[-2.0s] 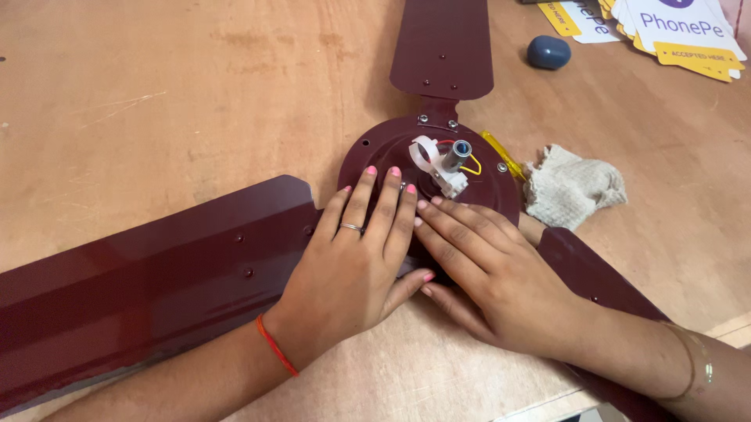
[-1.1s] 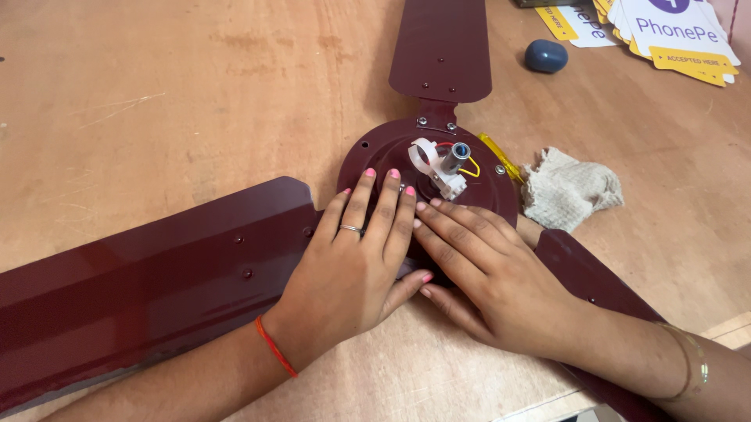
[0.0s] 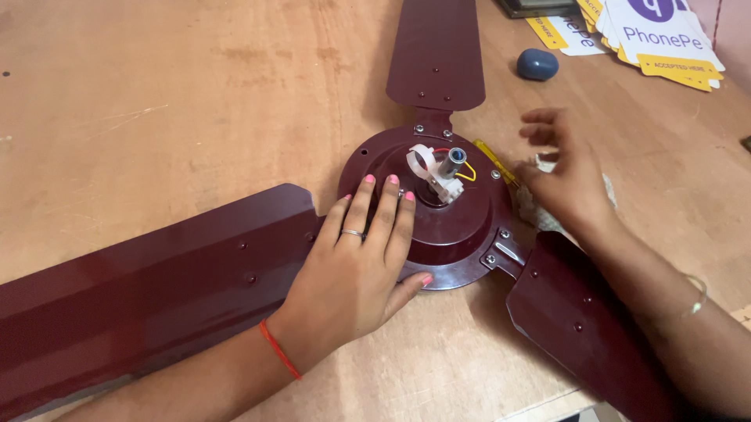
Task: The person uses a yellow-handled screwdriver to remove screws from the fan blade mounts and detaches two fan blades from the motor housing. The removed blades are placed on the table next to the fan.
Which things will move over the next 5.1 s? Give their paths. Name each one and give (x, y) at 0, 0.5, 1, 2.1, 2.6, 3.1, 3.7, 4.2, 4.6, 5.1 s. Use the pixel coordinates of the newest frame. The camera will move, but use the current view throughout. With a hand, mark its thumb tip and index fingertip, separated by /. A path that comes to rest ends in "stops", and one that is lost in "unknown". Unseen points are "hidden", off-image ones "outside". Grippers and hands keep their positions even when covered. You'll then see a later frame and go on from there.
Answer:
yellow-handled screwdriver: (496, 163) (529, 140) (453, 241) (371, 157) (366, 168) stops
left hand: (429, 279)/(406, 196) (414, 254)/(367, 180) (351, 212)/(360, 187) (352, 229)/(356, 205) (339, 216)/(358, 207) (365, 241)/(365, 193) (365, 236)/(365, 192) (356, 199)/(349, 197) (356, 199)/(349, 199) (356, 197)/(358, 190)
right hand: (522, 163)/(531, 119) (534, 158)/(533, 136) (423, 197)/(471, 112) (372, 173)/(363, 118) (377, 160)/(341, 114) (372, 154)/(352, 94) (381, 144)/(348, 116) (382, 163)/(356, 110) (374, 145)/(358, 114) (376, 140)/(359, 121)

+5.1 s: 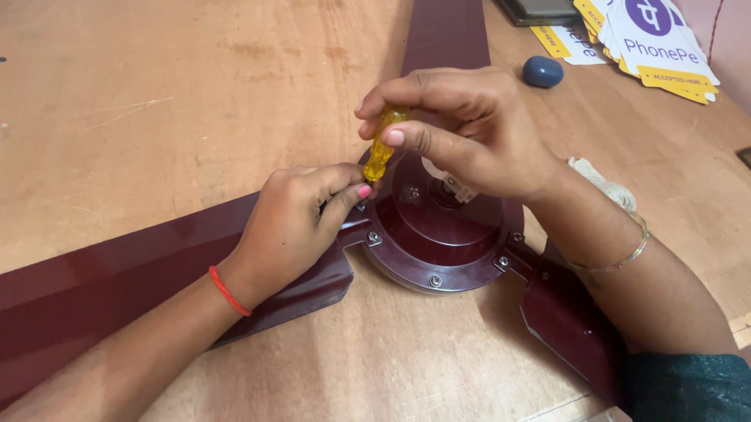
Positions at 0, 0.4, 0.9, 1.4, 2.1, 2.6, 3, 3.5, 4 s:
left hand: (364, 192)/(365, 186) (368, 191)/(365, 184) (373, 192)/(365, 186) (376, 195)/(370, 184) (373, 191)/(376, 182) (376, 192)/(368, 185) (381, 198)/(373, 185) (380, 197)/(371, 181) (380, 201)/(382, 177)
right hand: (389, 132)/(372, 113) (389, 131)/(358, 98) (401, 135)/(381, 113) (400, 143)/(384, 112) (408, 142)/(383, 120) (395, 147)/(388, 125) (404, 142)/(367, 105) (395, 158)/(383, 115) (385, 160)/(387, 138)

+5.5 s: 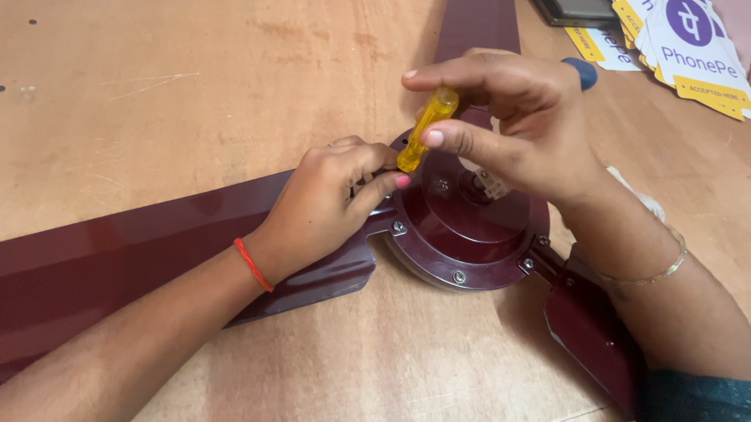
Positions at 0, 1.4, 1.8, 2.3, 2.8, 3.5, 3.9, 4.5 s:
right hand: (425, 133)/(410, 79) (435, 119)/(415, 78) (432, 125)/(416, 89) (444, 127)/(422, 89) (445, 123)/(422, 79) (430, 129)/(416, 90) (443, 114)/(423, 78) (441, 118)/(423, 79)

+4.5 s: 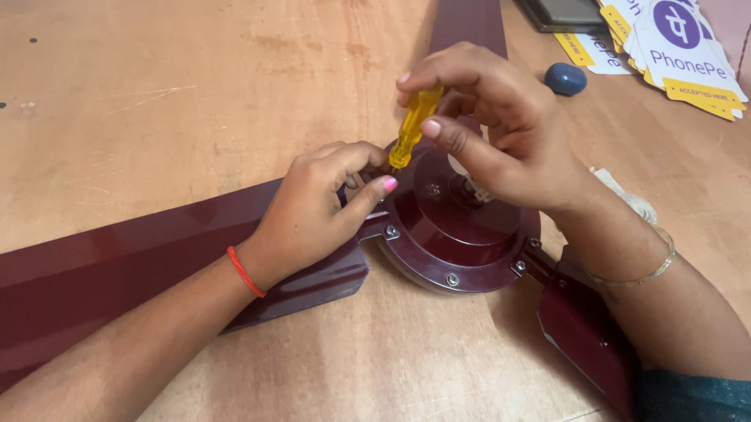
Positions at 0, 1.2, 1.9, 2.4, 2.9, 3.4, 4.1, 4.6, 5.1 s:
right hand: (429, 125)/(410, 87) (426, 126)/(404, 91) (436, 122)/(415, 70) (421, 128)/(405, 90) (423, 133)/(404, 92) (427, 140)/(415, 95) (431, 124)/(418, 96) (424, 135)/(409, 66) (439, 119)/(418, 70)

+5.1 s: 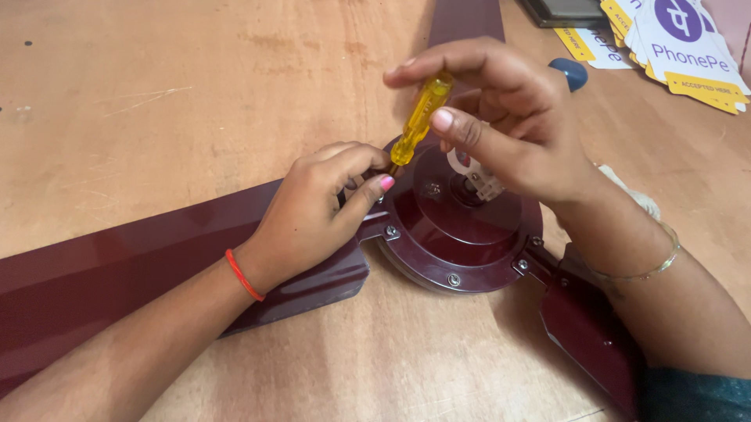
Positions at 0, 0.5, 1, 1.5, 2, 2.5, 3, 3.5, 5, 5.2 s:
right hand: (436, 116)/(414, 66) (431, 121)/(429, 67) (434, 133)/(427, 63) (423, 144)/(421, 88) (429, 138)/(417, 84) (431, 130)/(438, 67) (419, 137)/(421, 55) (421, 140)/(425, 79) (432, 134)/(416, 65) (412, 142)/(401, 79)

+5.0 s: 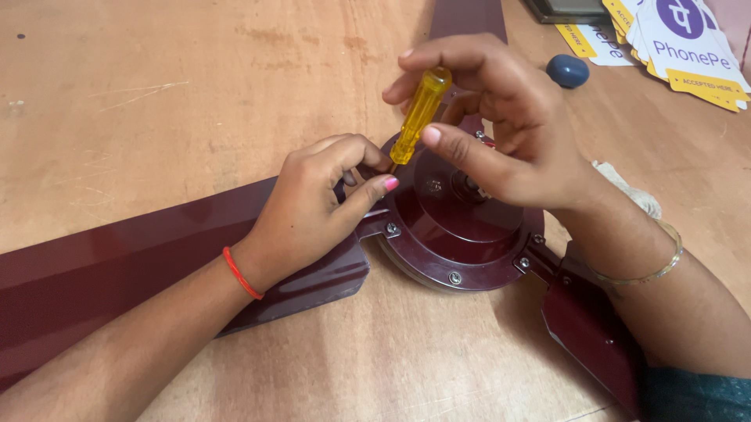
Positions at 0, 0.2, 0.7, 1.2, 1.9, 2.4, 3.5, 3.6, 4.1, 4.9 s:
yellow-handled screwdriver: (414, 127) (413, 132) (423, 140) (419, 126) (412, 133) (416, 123) (429, 98) (428, 93) (407, 114) (402, 110)
left hand: (390, 185)/(381, 175) (393, 186)/(374, 179) (391, 186)/(383, 177) (375, 202)/(388, 162) (386, 202)/(383, 174) (352, 202)/(388, 163) (371, 196)/(391, 155) (372, 194)/(388, 148) (293, 100)/(306, 79) (268, 55)/(261, 41)
right hand: (434, 132)/(418, 63) (413, 140)/(403, 77) (413, 148)/(402, 77) (430, 132)/(411, 55) (414, 144)/(388, 66) (425, 129)/(400, 61) (443, 93)/(442, 7) (436, 85)/outside (419, 111)/(387, 57) (406, 107)/(385, 58)

